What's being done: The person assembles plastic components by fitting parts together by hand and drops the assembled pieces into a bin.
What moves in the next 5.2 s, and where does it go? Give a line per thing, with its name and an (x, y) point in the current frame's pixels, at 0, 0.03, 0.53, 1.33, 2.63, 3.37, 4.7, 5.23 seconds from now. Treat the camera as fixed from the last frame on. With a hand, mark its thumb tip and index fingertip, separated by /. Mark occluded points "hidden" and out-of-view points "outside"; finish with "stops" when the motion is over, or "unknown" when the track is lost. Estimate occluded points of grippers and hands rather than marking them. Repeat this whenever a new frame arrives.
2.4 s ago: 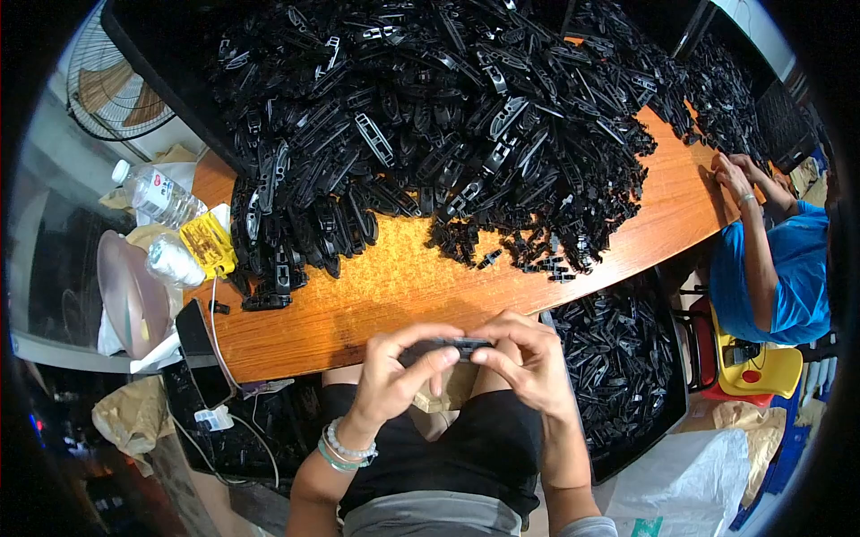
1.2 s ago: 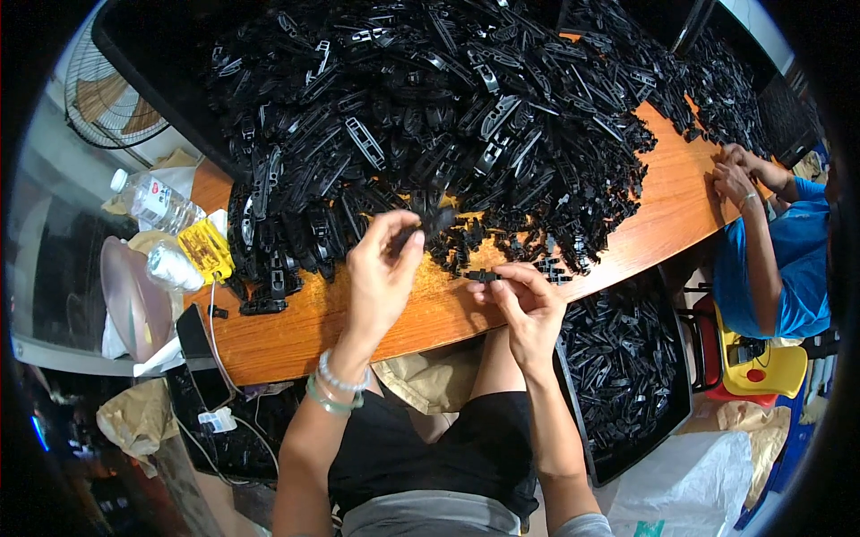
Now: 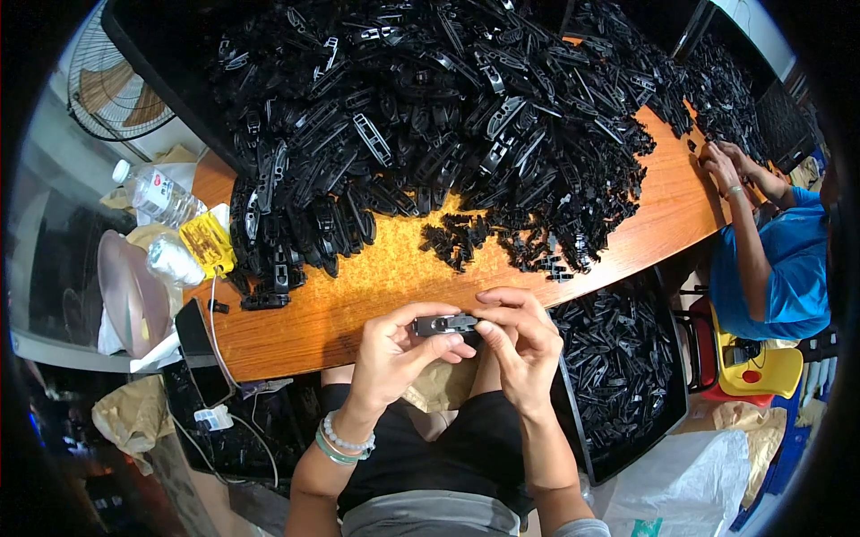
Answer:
black plastic housing: (442, 325) (440, 325) (412, 297) hidden hidden hidden hidden hidden
small black plastic insert: (461, 324) (459, 323) (425, 304) hidden hidden hidden hidden hidden
black plastic housing: hidden hidden hidden (391, 233) (440, 325) hidden hidden hidden
black plastic housing: hidden hidden hidden (403, 201) (403, 201) (403, 201) (439, 331) hidden
left hand: (453, 339)/(457, 310) (452, 338)/(455, 309) (411, 263)/(413, 259) (396, 231)/(381, 224) (452, 336)/(447, 315) (467, 354)/(470, 347) (437, 326)/(436, 319) (377, 247)/(359, 242)
right hand: (478, 327)/(477, 310) (477, 327)/(475, 310) (472, 284)/(475, 269) (483, 254)/(485, 246) (467, 334)/(473, 314) (472, 272)/(478, 258) (456, 339)/(455, 319) (451, 237)/(450, 228)

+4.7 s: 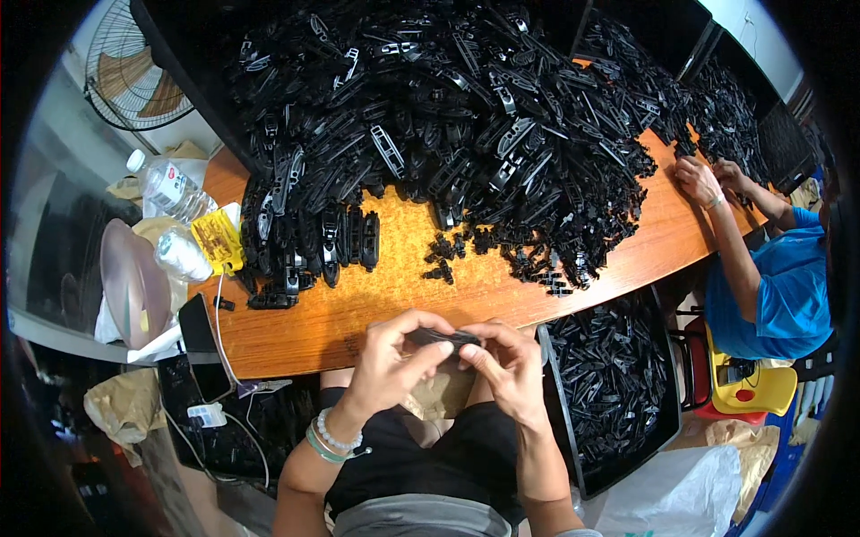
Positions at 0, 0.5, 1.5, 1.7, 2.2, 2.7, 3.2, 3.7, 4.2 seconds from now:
black plastic housing: (370, 240) (357, 231) (409, 342) (410, 342) (448, 390) hidden hidden hidden hidden
black plastic housing: hidden hidden (351, 233) (351, 233) (351, 233) (351, 233) (403, 246) (436, 325) (402, 352)
small black plastic insert: hidden hidden hidden hidden hidden hidden (477, 274) (457, 322) hidden
left hand: (440, 335)/(439, 328) (383, 257)/(367, 251) (428, 349)/(425, 326) (436, 350)/(432, 331) (447, 382)/(449, 375) (419, 302)/(414, 290) (407, 270)/(397, 245) (452, 336)/(446, 313) (409, 306)/(403, 312)
right hand: (457, 349)/(456, 329) (455, 251)/(455, 242) (457, 339)/(453, 329) (459, 348)/(454, 335) (473, 374)/(468, 364) (454, 279)/(443, 266) (489, 282)/(489, 268) (477, 322)/(476, 313) (464, 323)/(467, 307)

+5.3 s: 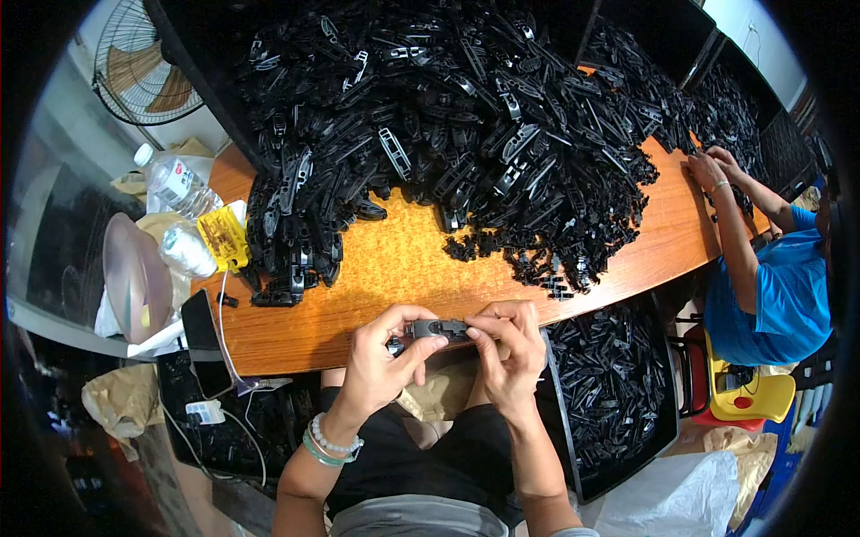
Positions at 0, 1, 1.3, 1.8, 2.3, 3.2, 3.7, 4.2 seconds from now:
black plastic housing: (368, 211) (368, 211) (367, 201) (442, 301) (439, 328) hidden hidden hidden
small black plastic insert: hidden hidden hidden (477, 301) (463, 325) hidden hidden hidden
black plastic housing: hidden hidden hidden hidden hidden (434, 219) (439, 331) (442, 340)
left hand: (441, 343)/(434, 326) (428, 300)/(429, 284) (370, 226)/(373, 208) (444, 305)/(439, 267) (450, 341)/(446, 317) (440, 234)/(416, 237) (446, 341)/(442, 319) (458, 353)/(448, 320)
right hand: (468, 333)/(470, 316) (452, 259)/(453, 253) (447, 277)/(444, 267) (489, 310)/(489, 298) (471, 338)/(474, 320) (469, 282)/(464, 264) (480, 330)/(480, 314) (476, 339)/(478, 325)

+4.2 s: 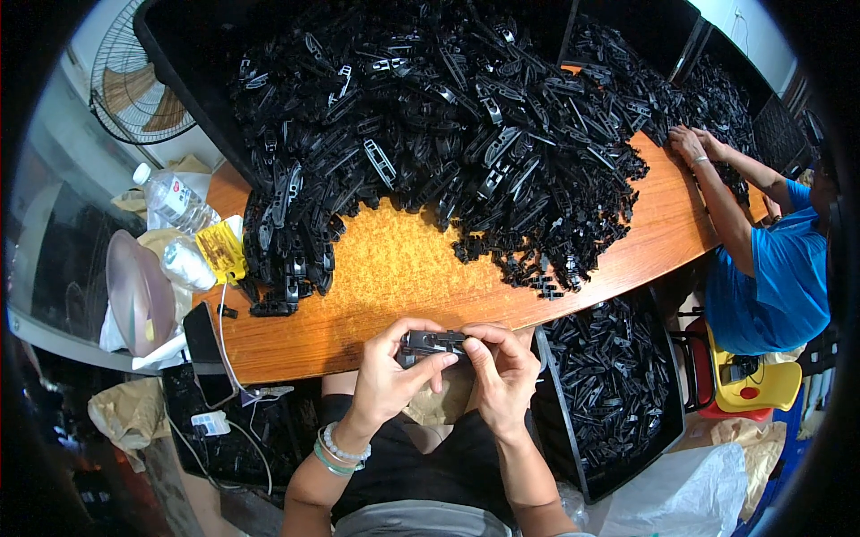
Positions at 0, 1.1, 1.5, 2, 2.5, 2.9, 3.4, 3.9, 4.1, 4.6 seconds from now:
black plastic housing: hidden hidden (442, 212) (423, 324) (437, 332) (446, 341) hidden hidden hidden hidden
black plastic housing: hidden hidden hidden hidden hidden hidden (424, 275) (416, 276) (431, 318) (432, 337)
small black plastic insert: hidden hidden hidden (472, 263) (472, 263) (472, 263) (480, 276) (489, 289) (480, 307) (452, 333)
left hand: (448, 356)/(438, 324) (480, 377)/(477, 371) (439, 218)/(424, 218) (431, 336)/(433, 312) (445, 347)/(445, 324) (450, 351)/(449, 333) (440, 230)/(428, 236) (420, 283)/(408, 271) (432, 328)/(422, 308) (441, 344)/(429, 328)
right hand: (465, 342)/(467, 328) (482, 265)/(483, 245) (481, 281)/(481, 269) (466, 328)/(458, 317) (470, 350)/(462, 338) (469, 348)/(470, 326) (480, 276)/(473, 267) (500, 293)/(497, 273) (489, 315)/(487, 297) (456, 349)/(456, 326)

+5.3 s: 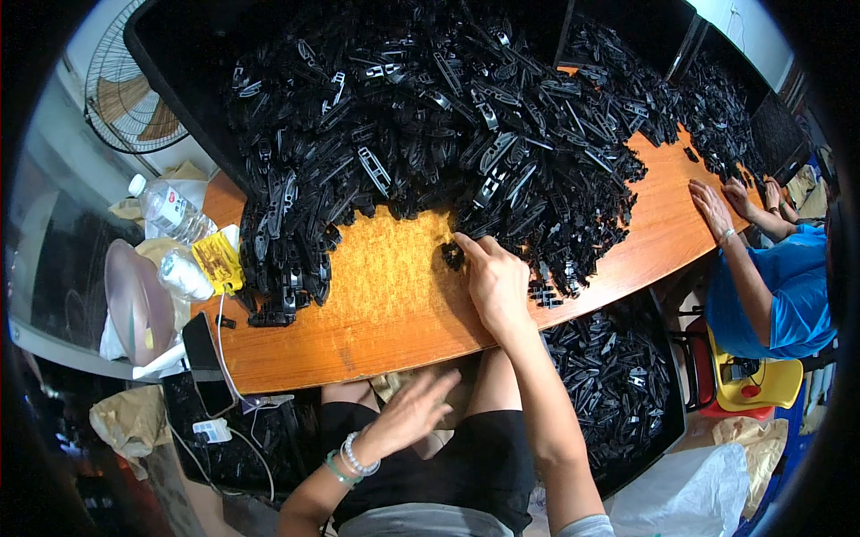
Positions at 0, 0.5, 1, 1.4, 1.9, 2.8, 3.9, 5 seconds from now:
small black plastic insert: hidden hidden (441, 322) (429, 350) hidden hidden hidden hidden
black plastic housing: hidden hidden hidden hidden hidden (404, 302) (426, 361) (443, 371)
small black plastic insert: hidden hidden hidden hidden hidden (448, 311) (449, 355) (461, 370)
left hand: (450, 403)/(452, 383) (436, 208)/(431, 185) (419, 348)/(414, 324) (426, 363)/(426, 343) (403, 314)/(410, 316) (417, 299)/(407, 282) (433, 368)/(430, 352) (455, 384)/(453, 362)
right hand: (474, 257)/(461, 239) (468, 249)/(466, 243) (454, 325)/(456, 316) (436, 352)/(442, 343) (444, 336)/(440, 326) (464, 318)/(464, 307) (452, 369)/(455, 346) (478, 361)/(475, 358)

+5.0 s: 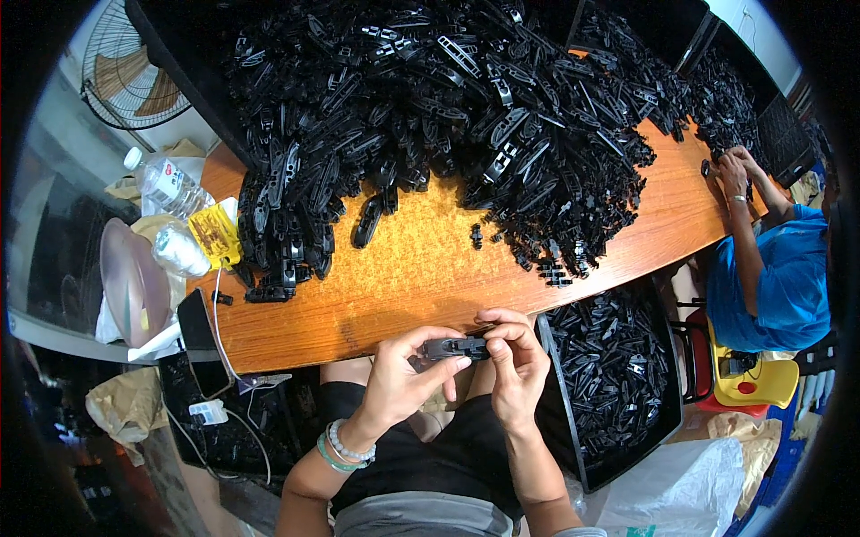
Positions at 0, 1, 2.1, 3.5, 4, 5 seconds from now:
black plastic housing: (367, 222) (367, 222) (367, 222) (445, 332) (447, 330) hidden
left hand: (466, 363)/(463, 340) (464, 370)/(461, 345) (435, 313)/(427, 300) (448, 339)/(443, 314) (429, 312)/(435, 315) (414, 293)/(406, 280)
right hand: (489, 339)/(486, 336) (478, 355)/(481, 344) (489, 235)/(494, 230) (469, 329)/(472, 315) (471, 322)/(469, 303) (449, 287)/(446, 276)

